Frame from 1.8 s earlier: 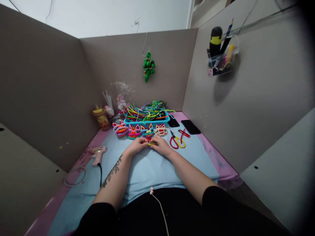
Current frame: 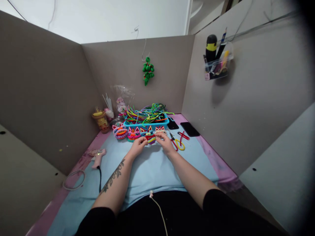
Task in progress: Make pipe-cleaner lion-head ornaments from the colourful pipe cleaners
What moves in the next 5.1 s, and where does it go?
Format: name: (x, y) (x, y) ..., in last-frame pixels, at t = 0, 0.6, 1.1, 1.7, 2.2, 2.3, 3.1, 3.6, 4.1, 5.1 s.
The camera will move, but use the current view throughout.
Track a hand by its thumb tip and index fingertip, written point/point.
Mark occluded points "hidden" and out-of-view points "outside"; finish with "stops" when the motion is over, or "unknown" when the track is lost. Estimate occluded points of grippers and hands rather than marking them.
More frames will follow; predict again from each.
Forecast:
left hand: (148, 141)/(147, 144) (147, 141)/(148, 142) (148, 143)/(149, 143) (149, 144)/(150, 146) (148, 143)/(149, 145) (148, 143)/(149, 145) (149, 143)/(150, 146) (149, 144)/(150, 146) (150, 144)/(148, 140) (151, 141)/(149, 135)
right hand: (156, 138)/(156, 135) (153, 142)/(155, 144) (154, 142)/(155, 143) (154, 142)/(155, 143) (154, 142)/(153, 140) (152, 144)/(151, 141) (152, 144)/(152, 145) (151, 144)/(153, 145) (152, 145)/(153, 146) (151, 144)/(151, 144)

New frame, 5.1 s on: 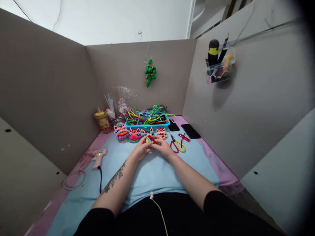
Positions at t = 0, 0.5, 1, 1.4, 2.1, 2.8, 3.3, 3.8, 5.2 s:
red, purple and yellow pipe-cleaner coil with red frame: (151, 141) (155, 147) (155, 147) (153, 141) (154, 144) (152, 141) (149, 140) stops
left hand: (152, 142)/(150, 136) (155, 149)/(156, 141) (155, 149)/(156, 142) (154, 145)/(152, 137) (151, 143)/(153, 142) (151, 141)/(149, 141) (149, 139)/(147, 140) (150, 140)/(148, 138) (145, 138)/(146, 136)

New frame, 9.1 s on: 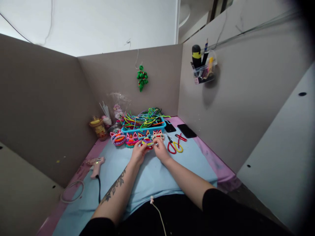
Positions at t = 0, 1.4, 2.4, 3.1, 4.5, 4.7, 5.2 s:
left hand: (147, 143)/(143, 141) (146, 143)/(147, 141) (150, 153)/(149, 142) (148, 150)/(145, 140) (149, 145)/(144, 140) stops

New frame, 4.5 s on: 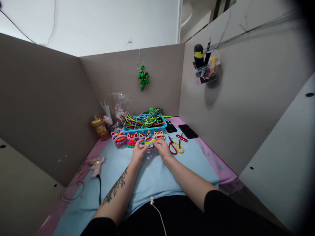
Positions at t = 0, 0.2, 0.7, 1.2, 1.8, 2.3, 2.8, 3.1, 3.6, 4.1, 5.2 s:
right hand: (154, 142)/(154, 144) (154, 142)/(154, 144) (153, 142)/(153, 146) (154, 143)/(152, 143) (153, 143)/(153, 145) (154, 142)/(154, 144) (154, 142)/(155, 146) (155, 142)/(154, 141) (152, 146)/(152, 139) stops

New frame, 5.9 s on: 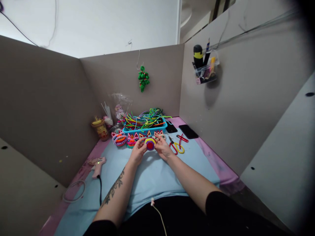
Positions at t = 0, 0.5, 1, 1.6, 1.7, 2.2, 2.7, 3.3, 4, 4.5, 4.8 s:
red, purple and yellow pipe-cleaner coil with red frame: (150, 144) (150, 144) (150, 144) (149, 144) (149, 145) (149, 145) (148, 145) (145, 151) (147, 154) stops
left hand: (146, 144)/(145, 139) (151, 149)/(146, 138) (152, 150)/(145, 137) (152, 151)/(143, 136) (152, 151)/(143, 136) (152, 151)/(144, 136) (151, 151)/(144, 135) (148, 155)/(151, 150) (150, 159)/(152, 153) (151, 163)/(153, 150) (153, 163)/(151, 144)
right hand: (154, 145)/(155, 136) (153, 147)/(153, 137) (153, 148)/(152, 141) (154, 145)/(153, 142) (153, 147)/(152, 143) (153, 145)/(152, 142) (153, 146)/(153, 144) (156, 144)/(156, 142) (165, 132)/(166, 130) (157, 122)/(156, 119) (157, 117)/(156, 114)

